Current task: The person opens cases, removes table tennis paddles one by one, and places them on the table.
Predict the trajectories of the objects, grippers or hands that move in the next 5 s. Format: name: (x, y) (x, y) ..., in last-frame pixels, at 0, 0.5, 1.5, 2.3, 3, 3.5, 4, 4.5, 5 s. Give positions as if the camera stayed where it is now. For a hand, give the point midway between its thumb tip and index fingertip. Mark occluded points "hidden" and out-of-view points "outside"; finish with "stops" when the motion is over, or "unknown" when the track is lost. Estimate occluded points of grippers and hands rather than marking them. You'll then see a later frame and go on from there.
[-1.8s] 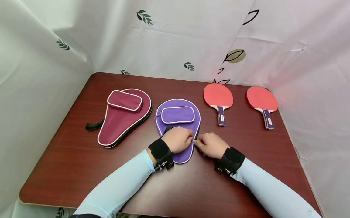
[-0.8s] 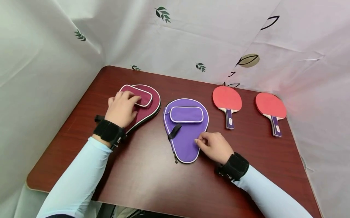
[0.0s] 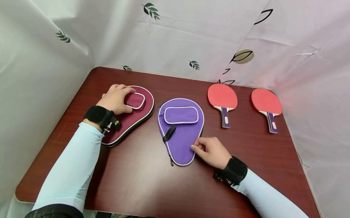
purple paddle case: (181, 130) (181, 130) (181, 130) (181, 130) (181, 130) (166, 124) (156, 127) (128, 128) (109, 127)
maroon paddle case: (127, 114) (128, 119) (175, 128) (188, 130) (194, 127) (197, 125) (196, 125) (194, 126) (189, 127)
left hand: (133, 100) (127, 103) (173, 110) (188, 112) (165, 116) (168, 136) (145, 133) (112, 136) (94, 135)
right hand: (194, 151) (192, 152) (181, 142) (193, 145) (206, 143) (208, 141) (207, 141) (204, 141) (199, 142)

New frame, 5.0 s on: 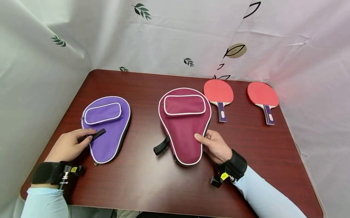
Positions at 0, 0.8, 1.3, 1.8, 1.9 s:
maroon paddle case: (185, 123) (174, 126) (176, 128) (176, 129) hidden
left hand: (92, 135) (171, 119) (177, 116) (174, 114) unknown
right hand: (195, 137) (180, 138) (190, 147) (199, 111) unknown

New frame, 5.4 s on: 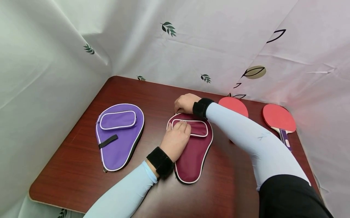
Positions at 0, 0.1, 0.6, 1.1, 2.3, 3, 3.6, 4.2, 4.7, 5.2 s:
right hand: (178, 114) (180, 114) (189, 112) (197, 113) (211, 119) (220, 130) (222, 138) (221, 145) (219, 151) (214, 163)

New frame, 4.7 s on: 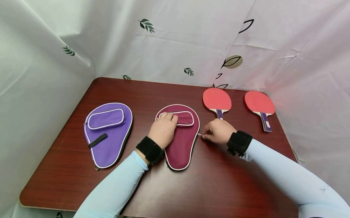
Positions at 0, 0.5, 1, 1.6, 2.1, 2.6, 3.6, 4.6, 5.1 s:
left hand: (174, 123) (175, 122) (175, 121) (175, 121) (175, 121) (175, 121) (175, 121) (199, 140) (194, 133)
right hand: (204, 139) (200, 150) (198, 158) (189, 177) (181, 179) (174, 180) (202, 126) stops

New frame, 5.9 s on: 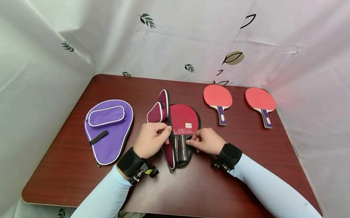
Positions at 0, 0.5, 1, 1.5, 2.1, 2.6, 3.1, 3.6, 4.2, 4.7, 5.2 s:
maroon paddle case: (172, 131) (167, 133) (162, 133) (161, 133) (163, 133) (163, 134) (160, 134) (156, 135) (155, 135) (154, 136) (153, 138)
dark red paddle with sticker: (184, 125) (182, 124) (182, 124) (184, 123) (199, 119) (236, 119) (249, 125) (247, 125) stops
dark red paddle with black handle: (175, 138) (175, 138) (175, 138) (175, 138) (175, 138) (175, 138) (175, 138) (175, 138) (175, 138) (175, 138) (158, 126)
left hand: (170, 134) (151, 141) (139, 146) (137, 147) (141, 145) (141, 145) (135, 146) (129, 148) (128, 150) (132, 152) (137, 155)
right hand: (191, 146) (186, 148) (187, 146) (192, 143) (208, 141) (243, 142) (257, 147) (255, 145) (254, 146) (211, 145) (173, 154)

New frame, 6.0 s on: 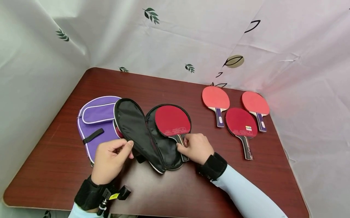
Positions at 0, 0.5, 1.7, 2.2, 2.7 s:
maroon paddle case: (151, 136) (149, 135) (164, 132) stops
dark red paddle with black handle: (174, 127) (191, 122) (205, 126) stops
left hand: (131, 150) (129, 147) (177, 134) (181, 136) (176, 137)
right hand: (184, 148) (198, 145) (210, 145) (210, 147) (191, 152)

